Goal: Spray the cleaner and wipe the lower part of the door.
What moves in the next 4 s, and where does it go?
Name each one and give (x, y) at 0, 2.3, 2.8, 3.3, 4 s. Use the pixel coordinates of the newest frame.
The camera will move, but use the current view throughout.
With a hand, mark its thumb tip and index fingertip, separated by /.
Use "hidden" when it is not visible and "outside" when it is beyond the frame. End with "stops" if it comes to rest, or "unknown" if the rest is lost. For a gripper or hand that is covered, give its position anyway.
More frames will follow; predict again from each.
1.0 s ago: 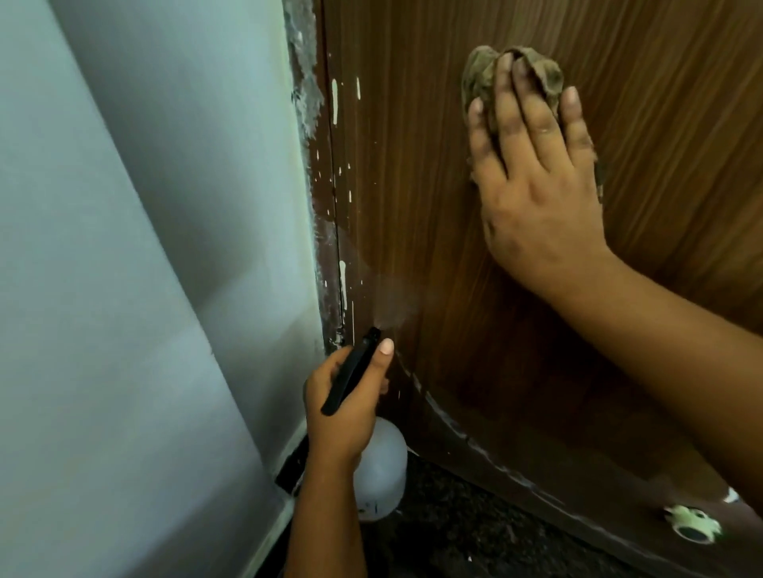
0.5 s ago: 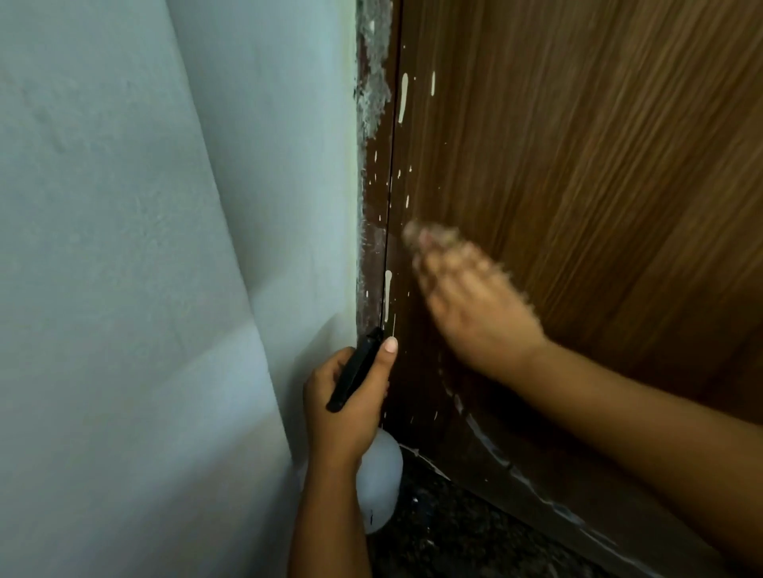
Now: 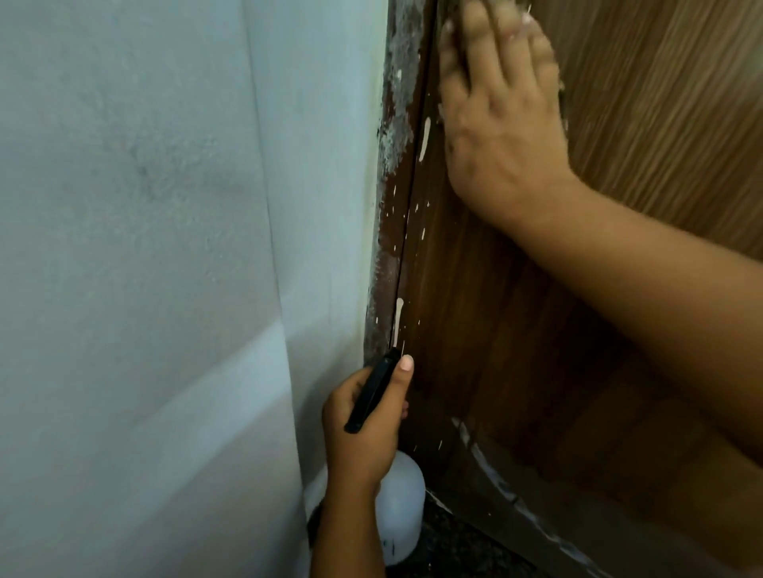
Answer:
translucent spray bottle with black trigger: (397, 473) outside outside outside outside
brown checked cloth: (507, 30) hidden hidden outside outside
left hand: (406, 357)/(410, 379) outside outside outside outside

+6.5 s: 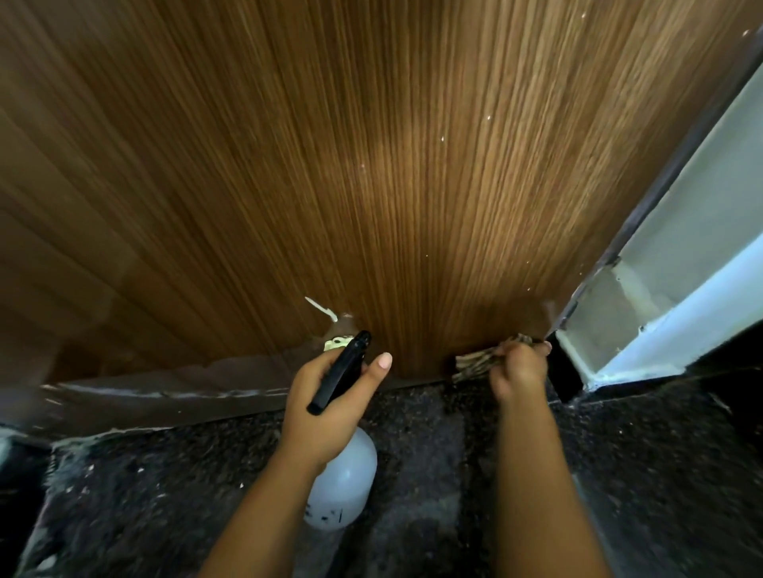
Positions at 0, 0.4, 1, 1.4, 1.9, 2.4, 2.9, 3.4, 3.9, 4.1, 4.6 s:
translucent spray bottle with black trigger: (346, 453) (351, 448) (307, 462) (270, 473) (285, 485) (244, 479) (248, 479) (214, 473) (136, 504) (149, 544) (165, 556)
brown checked cloth: (489, 359) (413, 385) (442, 366) (464, 353) (411, 341) (359, 327) (393, 324) (293, 365) (257, 318) (258, 334) (346, 391)
left hand: (386, 356)/(372, 375) (395, 353)/(380, 373) (344, 363)/(337, 368) (302, 367)/(289, 383) (338, 383)/(310, 401) (279, 371)/(269, 386) (269, 373)/(264, 396) (241, 372)/(240, 365) (184, 390)/(166, 406) (183, 429)/(179, 438) (204, 433)/(187, 449)
right hand: (498, 362)/(522, 334) (418, 394)/(437, 361) (322, 386)/(316, 370) (471, 354)/(484, 328) (395, 354)/(444, 321) (290, 367)/(289, 364) (377, 349)/(375, 318) (293, 362)/(320, 359) (291, 334)/(298, 330) (247, 333)/(305, 322) (353, 433)/(361, 424)

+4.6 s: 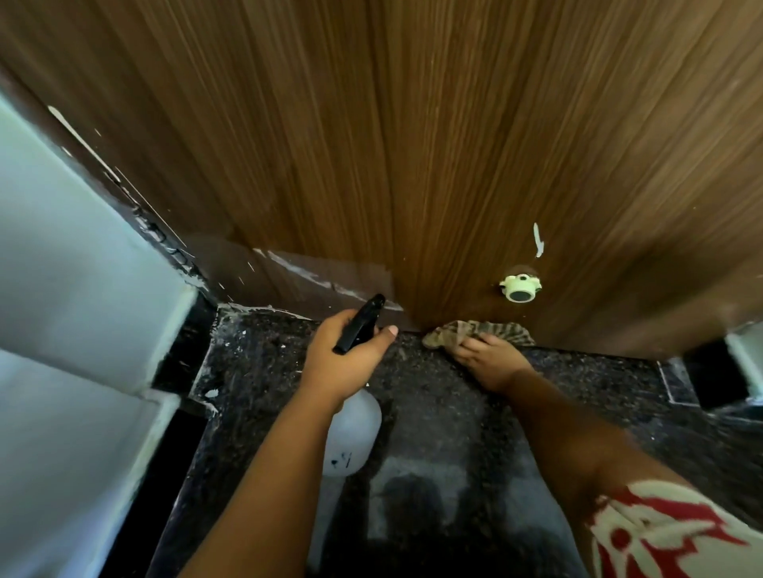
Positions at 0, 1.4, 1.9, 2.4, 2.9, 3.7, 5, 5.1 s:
translucent spray bottle with black trigger: (354, 411) (471, 412) (455, 413) (359, 415) (321, 423) (305, 431) (212, 376) (216, 376)
brown checked cloth: (477, 333) (658, 356) (533, 339) (420, 323) (427, 286) (375, 321) (230, 265) (267, 304)
left hand: (392, 324)/(378, 333) (529, 341)/(510, 347) (515, 344)/(495, 355) (400, 336)/(393, 348) (344, 348)/(335, 367) (332, 350)/(325, 365) (201, 288)/(209, 302) (207, 287)/(216, 300)
right hand: (481, 371)/(480, 366) (656, 377)/(672, 353) unknown

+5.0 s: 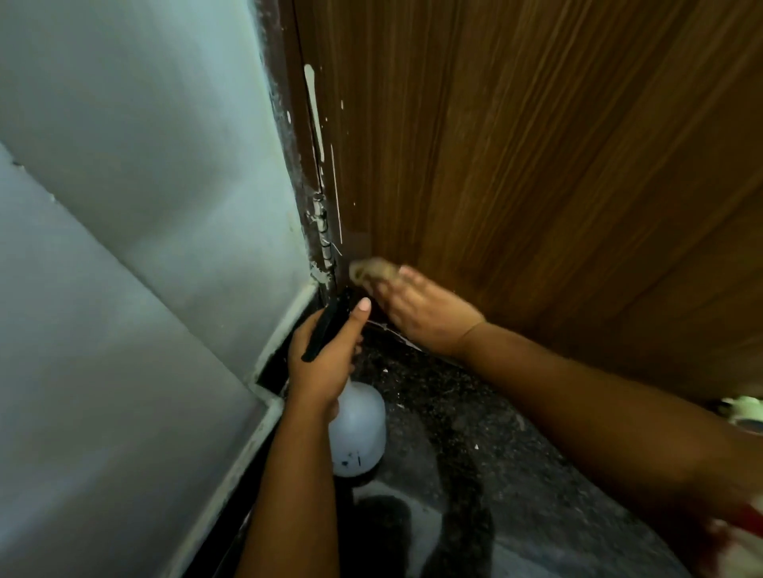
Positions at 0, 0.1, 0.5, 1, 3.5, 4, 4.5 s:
translucent spray bottle with black trigger: (352, 405) (351, 404) (350, 413) (343, 388) (387, 400) (481, 493) (544, 499)
brown checked cloth: (376, 274) (385, 322) (487, 385) (387, 295) hidden (646, 450) (571, 411)
left hand: (366, 300)/(364, 315) (369, 299)/(365, 313) (368, 305)/(363, 316) (366, 290)/(355, 291) (416, 311)/(408, 310) (570, 414)/(523, 423) (621, 430)/(590, 422)
right hand: (404, 307)/(388, 283) (412, 348)/(394, 337) (527, 403)/(489, 398) (402, 336)/(392, 319) unknown

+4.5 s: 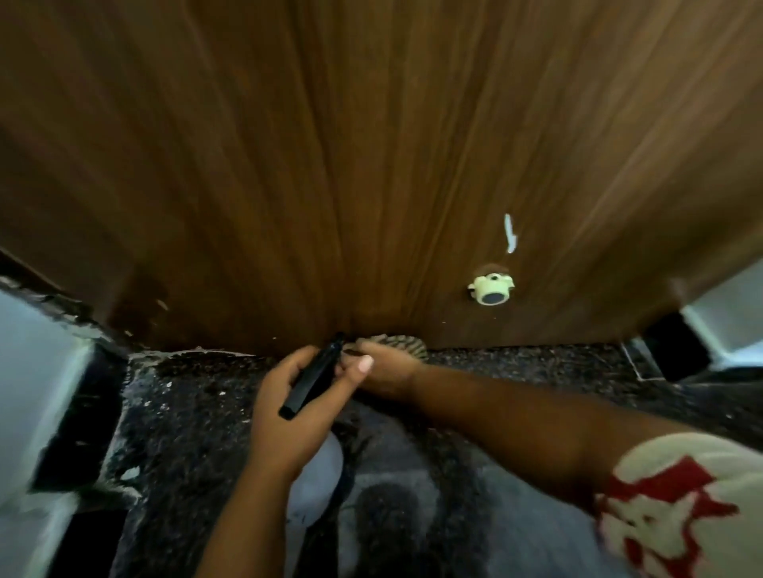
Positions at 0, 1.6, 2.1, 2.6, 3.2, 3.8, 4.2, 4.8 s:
translucent spray bottle with black trigger: (316, 459) (447, 444) (442, 453) (401, 413) (417, 407) (414, 405) (403, 393) (394, 389)
brown checked cloth: (393, 347) hidden (533, 304) (494, 274) (497, 271) (563, 253) (514, 274) (452, 301)
left hand: (364, 360)/(353, 362) (490, 331)/(469, 354) (506, 332)/(463, 353) (440, 280)/(415, 299) (463, 283)/(440, 300) (476, 280)/(429, 297) (471, 251)/(414, 281) (468, 245)/(408, 287)

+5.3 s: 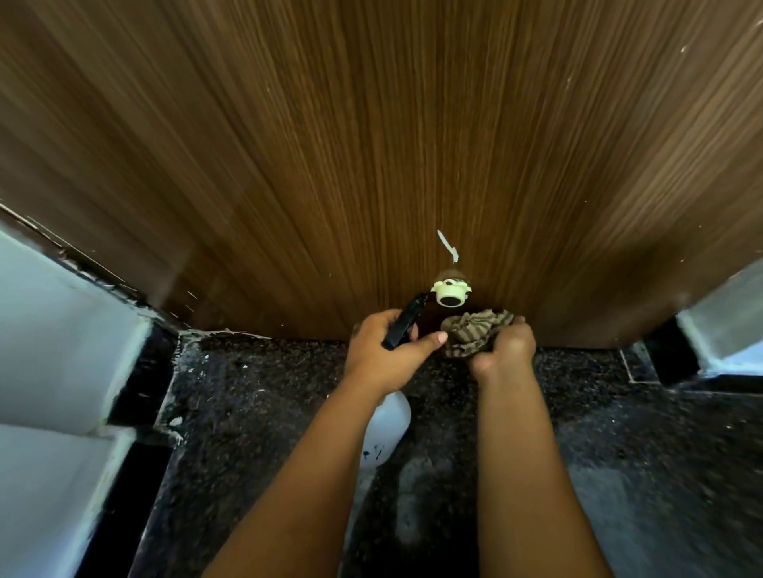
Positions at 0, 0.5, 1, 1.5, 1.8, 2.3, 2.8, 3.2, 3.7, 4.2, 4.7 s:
translucent spray bottle with black trigger: (387, 409) (382, 415) (364, 399) (367, 401) (357, 393) (365, 394) (372, 395) (382, 395) (382, 396) (374, 409) (381, 408)
brown checked cloth: (473, 330) (473, 321) (451, 299) (451, 300) (436, 288) (455, 298) (437, 287) (447, 286) (454, 291) (480, 309) (482, 316)
left hand: (444, 335)/(415, 344) (449, 340)/(420, 352) (419, 316)/(400, 328) (425, 316)/(414, 329) (417, 304)/(410, 303) (428, 307)/(419, 313) (428, 312)/(414, 321) (441, 314)/(425, 326) (442, 314)/(424, 328) (447, 339)/(418, 350) (451, 332)/(415, 353)
right hand: (512, 314)/(480, 304) (494, 308)/(476, 296) (443, 322)/(451, 290) (441, 296)/(469, 296) (454, 280)/(456, 298) (428, 291)/(461, 295) (460, 270)/(469, 296) (482, 286)/(472, 306) (428, 282)/(462, 290) (517, 278)/(521, 291) (488, 316)/(513, 296)

